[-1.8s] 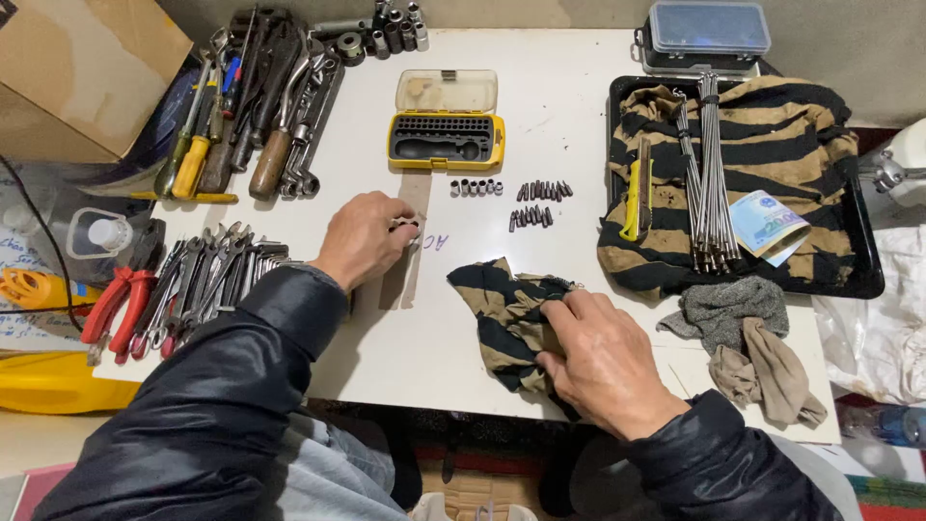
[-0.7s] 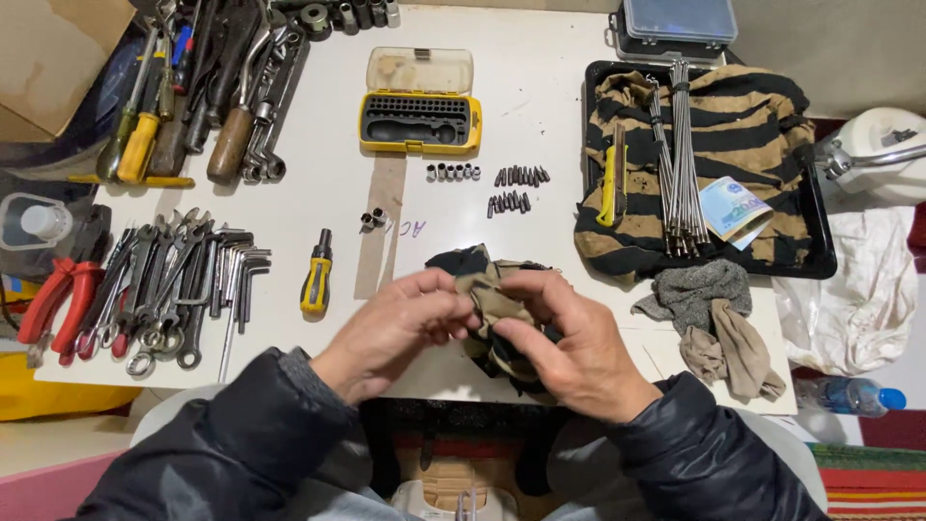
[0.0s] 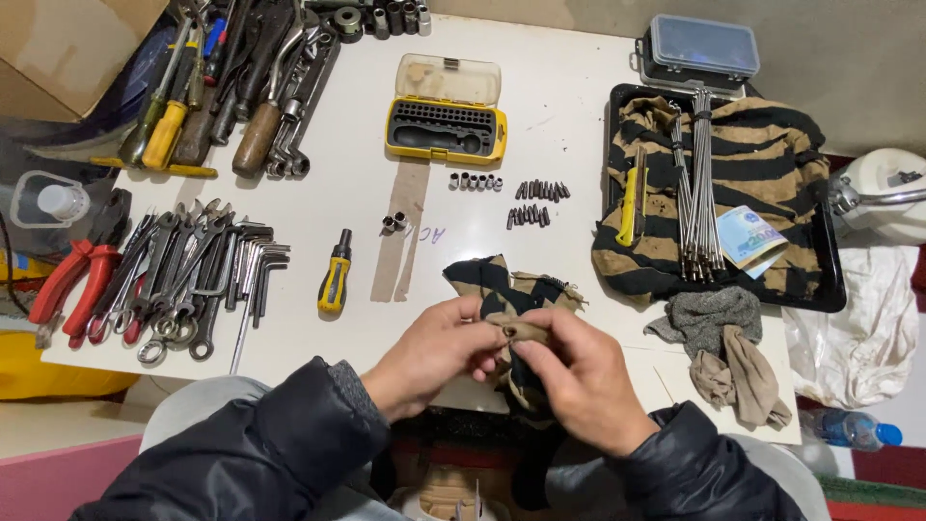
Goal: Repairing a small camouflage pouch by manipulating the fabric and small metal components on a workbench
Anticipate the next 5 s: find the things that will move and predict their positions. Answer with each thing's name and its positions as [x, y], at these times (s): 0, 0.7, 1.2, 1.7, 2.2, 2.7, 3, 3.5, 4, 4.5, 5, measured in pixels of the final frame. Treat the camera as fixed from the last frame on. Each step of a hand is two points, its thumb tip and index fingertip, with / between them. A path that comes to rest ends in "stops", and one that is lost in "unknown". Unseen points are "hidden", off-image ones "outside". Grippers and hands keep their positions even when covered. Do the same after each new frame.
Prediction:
black and tan striped rag: [515, 318] [515, 316] [521, 324] [518, 322] [523, 335] [522, 329] [520, 328] [529, 337] [521, 323] stops
left hand: [504, 334]/[491, 337] [506, 343]/[496, 340] [517, 363]/[503, 374] [518, 356]/[489, 358] [494, 316]/[488, 318] [517, 348]/[507, 353] [513, 339]/[499, 337] [510, 325]/[504, 329] [508, 328]/[492, 334] [503, 342]/[497, 338] [513, 334]/[506, 337]
right hand: [522, 345]/[516, 330] [533, 351]/[518, 339] [532, 352]/[542, 347] [529, 359]/[527, 348] [553, 318]/[544, 295] [529, 336]/[525, 330] [539, 344]/[523, 332] [550, 316]/[553, 304] [529, 339]/[519, 322] [532, 356]/[526, 345] [533, 345]/[530, 325]

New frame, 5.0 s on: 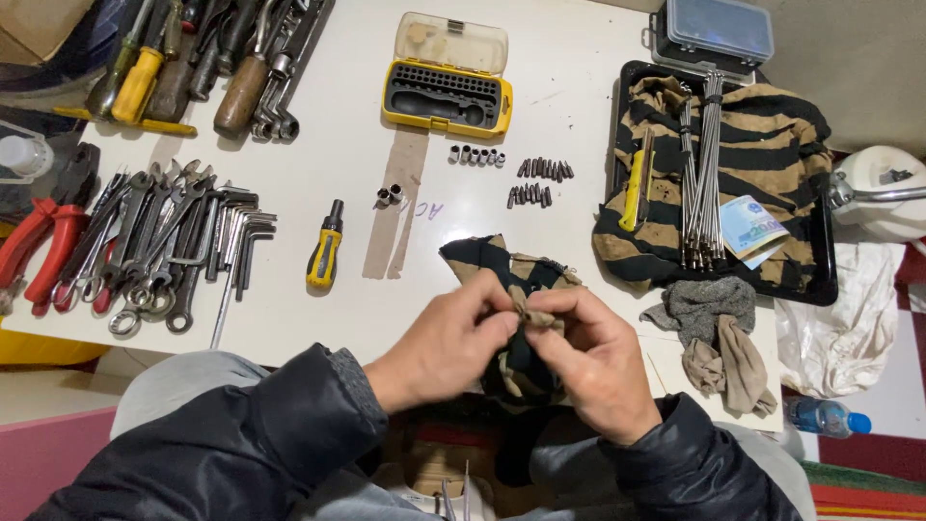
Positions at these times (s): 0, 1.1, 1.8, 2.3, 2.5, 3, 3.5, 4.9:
left hand: [512, 319]/[504, 321] [524, 336]/[509, 345] [521, 327]/[512, 331] [495, 283]/[510, 281] [507, 295]/[515, 296] [505, 296]/[511, 301] [507, 299]/[507, 312] [518, 324]/[525, 322]
right hand: [533, 331]/[531, 311] [542, 327]/[557, 320] [540, 329]/[553, 319] [542, 312]/[538, 295] [539, 315]/[526, 295] [535, 312]/[529, 303] [528, 333]/[526, 326] [530, 341]/[534, 325]

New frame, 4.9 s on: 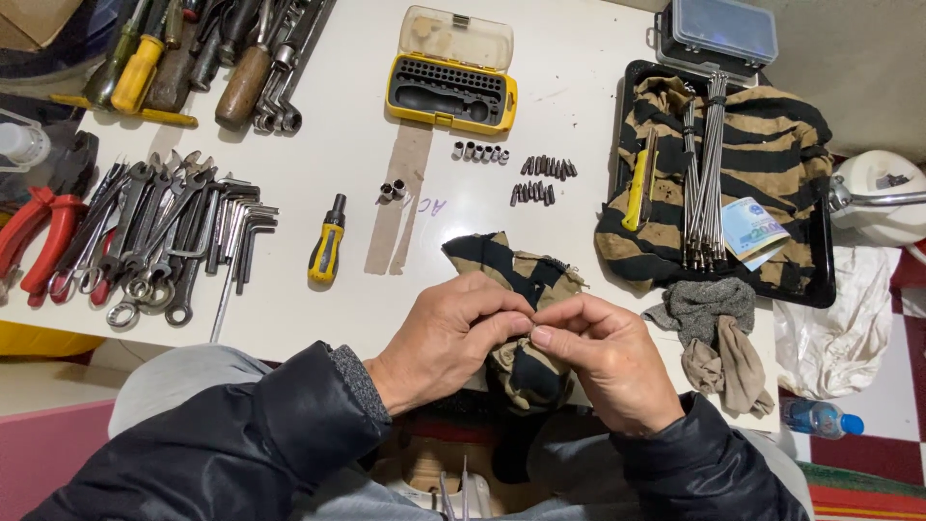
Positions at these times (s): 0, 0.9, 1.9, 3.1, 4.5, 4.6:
small chrome socket: hidden hidden hidden [522, 329] [520, 309] [521, 314]
left hand: [524, 320]/[530, 318] [522, 325]/[516, 334] [525, 326]/[517, 337] [516, 322]/[516, 331] [512, 310]/[517, 305] [513, 311]/[518, 308]
right hand: [535, 338]/[538, 322] [533, 338]/[529, 329] [530, 348]/[529, 317] [534, 335]/[529, 326] [544, 313]/[536, 301] [535, 319]/[530, 308]

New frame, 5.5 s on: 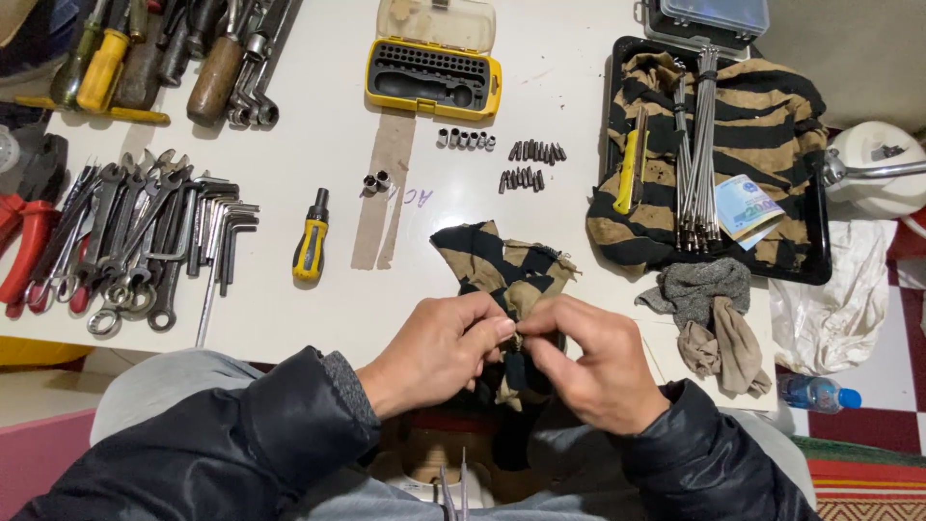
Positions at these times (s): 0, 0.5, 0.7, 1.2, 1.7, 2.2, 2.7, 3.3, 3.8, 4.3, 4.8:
left hand: [509, 324]/[499, 347] [518, 333]/[504, 345] [519, 328]/[513, 309] [510, 324]/[504, 329] [513, 337]/[503, 341] [510, 317]/[494, 359] [510, 318]/[500, 328] [508, 325]/[489, 362] [511, 342]/[497, 346] [504, 305]/[496, 330] [505, 322]/[502, 329]
right hand: [529, 338]/[520, 336] [528, 342]/[529, 332] [536, 329]/[536, 319] [530, 333]/[528, 322] [528, 341]/[527, 335] [525, 347]/[510, 334] [524, 329]/[521, 310] [524, 354]/[519, 353] [520, 348]/[519, 339] [525, 329]/[520, 296] [522, 329]/[518, 313]

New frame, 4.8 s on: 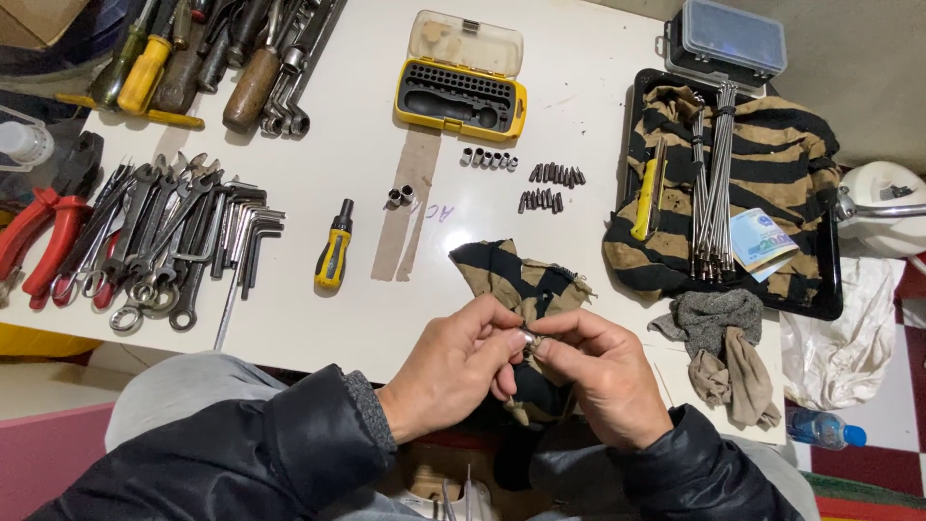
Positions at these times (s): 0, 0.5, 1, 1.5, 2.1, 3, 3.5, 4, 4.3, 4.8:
small chrome socket: [527, 339] [528, 339] [521, 345] [520, 351] [517, 361] [521, 334] [514, 368] [516, 368] [516, 370] [522, 326]
left hand: [523, 339]/[519, 346] [524, 339]/[521, 344] [513, 331]/[513, 348] [520, 327]/[512, 325] [517, 350]/[500, 382] [516, 332]/[511, 346] [515, 346]/[496, 375] [519, 348]/[509, 363] [517, 351]/[505, 367] [515, 314]/[526, 322]
right hand: [537, 347]/[534, 330] [541, 350]/[537, 330] [530, 355]/[529, 335] [528, 354]/[525, 336] [536, 364]/[524, 364] [535, 348]/[531, 332] [536, 364]/[528, 364] [527, 369]/[524, 364] [535, 374]/[529, 357] [542, 349]/[538, 307]

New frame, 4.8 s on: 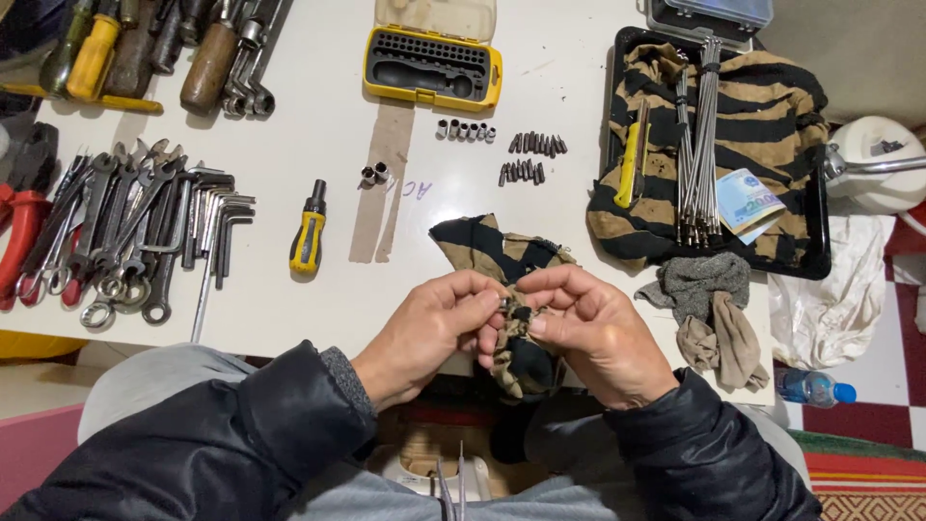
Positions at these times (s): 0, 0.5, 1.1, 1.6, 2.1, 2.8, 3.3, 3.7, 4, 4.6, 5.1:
small chrome socket: [503, 304] [491, 291] [472, 288] [493, 290] [504, 301] [500, 309] [504, 318] [507, 326] [508, 325] [507, 351] [505, 325]
left hand: [496, 293]/[508, 300] [484, 279]/[504, 287] [469, 275]/[483, 280] [485, 279]/[492, 276] [494, 299]/[501, 288] [508, 315]/[506, 309] [507, 317]/[505, 319] [512, 331]/[516, 325] [511, 332]/[511, 323] [511, 341]/[490, 361] [498, 335]/[509, 317]
right hand: [525, 327]/[520, 284] [529, 330]/[526, 278] [540, 298]/[535, 279] [522, 311]/[515, 288] [521, 309]/[514, 296] [517, 324]/[512, 308] [522, 323]/[515, 321] [521, 332]/[517, 307] [520, 333]/[517, 316] [516, 351]/[517, 351] [515, 330]/[510, 323]

